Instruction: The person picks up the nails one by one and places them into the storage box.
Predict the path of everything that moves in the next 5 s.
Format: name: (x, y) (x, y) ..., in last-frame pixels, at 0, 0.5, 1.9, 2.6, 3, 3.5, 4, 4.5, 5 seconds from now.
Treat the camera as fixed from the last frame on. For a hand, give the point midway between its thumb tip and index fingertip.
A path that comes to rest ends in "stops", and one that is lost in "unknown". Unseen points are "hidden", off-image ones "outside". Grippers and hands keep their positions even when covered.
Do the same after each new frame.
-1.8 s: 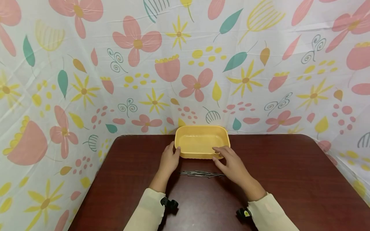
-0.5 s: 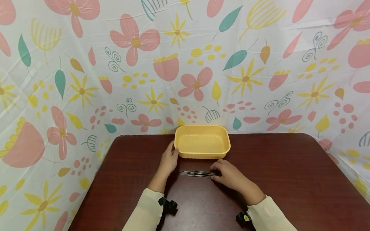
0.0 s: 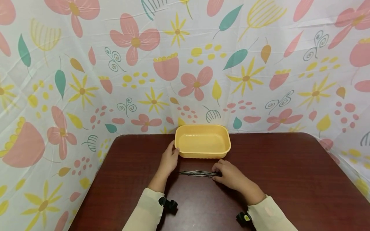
thin metal nail: hidden hidden hidden hidden (215, 159) (216, 149) (216, 141) (217, 139) hidden
right hand: (219, 176) (220, 175) (220, 173) (219, 167) (219, 161) (221, 150) (222, 143) (223, 141) (222, 140)

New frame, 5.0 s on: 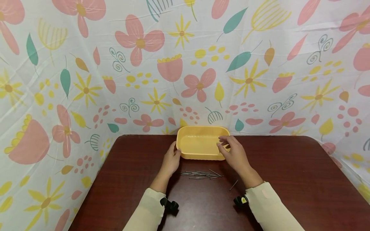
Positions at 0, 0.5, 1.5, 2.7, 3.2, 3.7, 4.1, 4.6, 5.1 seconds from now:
thin metal nail: (234, 185) (234, 185) (234, 185) (234, 185) (229, 184) (228, 184) (227, 183) (227, 180) (226, 172)
right hand: (224, 141) (225, 141) (229, 151) (237, 184) (237, 184) (236, 183) (235, 183) (235, 180) (233, 173)

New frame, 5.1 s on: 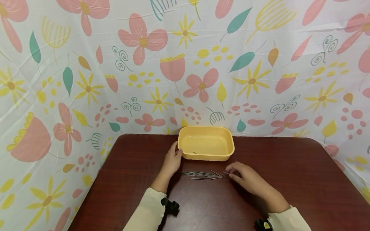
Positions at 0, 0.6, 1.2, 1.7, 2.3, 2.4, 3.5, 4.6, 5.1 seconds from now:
thin metal nail: (227, 173) (224, 164) (225, 152) (224, 146) (224, 145) (224, 145) (197, 151) hidden hidden
right hand: (234, 174) (229, 166) (230, 153) (230, 148) (231, 145) (231, 144) (231, 141) (229, 149) (224, 156)

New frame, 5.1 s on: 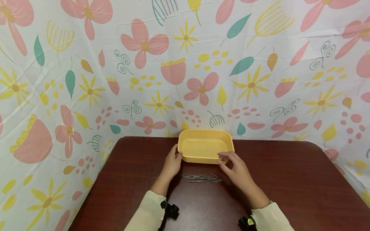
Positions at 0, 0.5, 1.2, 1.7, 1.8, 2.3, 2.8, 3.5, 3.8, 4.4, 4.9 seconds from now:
right hand: (224, 159) (220, 171) (219, 180) (219, 181) (220, 180) (221, 179) (221, 178) (222, 179) (222, 178) (221, 176) (221, 174)

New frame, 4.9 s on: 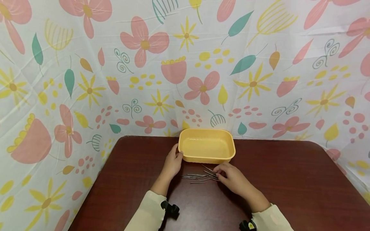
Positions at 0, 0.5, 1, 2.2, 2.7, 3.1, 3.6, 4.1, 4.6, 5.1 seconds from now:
thin metal nail: (215, 172) (215, 164) (219, 150) (208, 155) stops
right hand: (221, 174) (221, 167) (225, 153) (226, 144) (225, 147) (223, 152) (221, 163) (217, 170) stops

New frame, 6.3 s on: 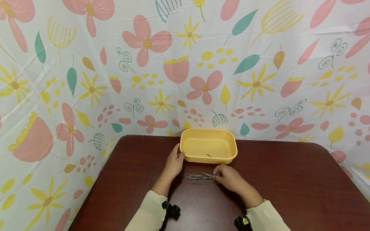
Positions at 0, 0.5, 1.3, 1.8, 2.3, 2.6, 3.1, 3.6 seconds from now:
thin metal nail: (208, 175) (208, 175) (206, 174) (207, 171) (211, 163) (214, 156) (220, 150) (222, 146)
right hand: (220, 178) (221, 177) (219, 176) (218, 173) (222, 166) (226, 160) (232, 154) (233, 151)

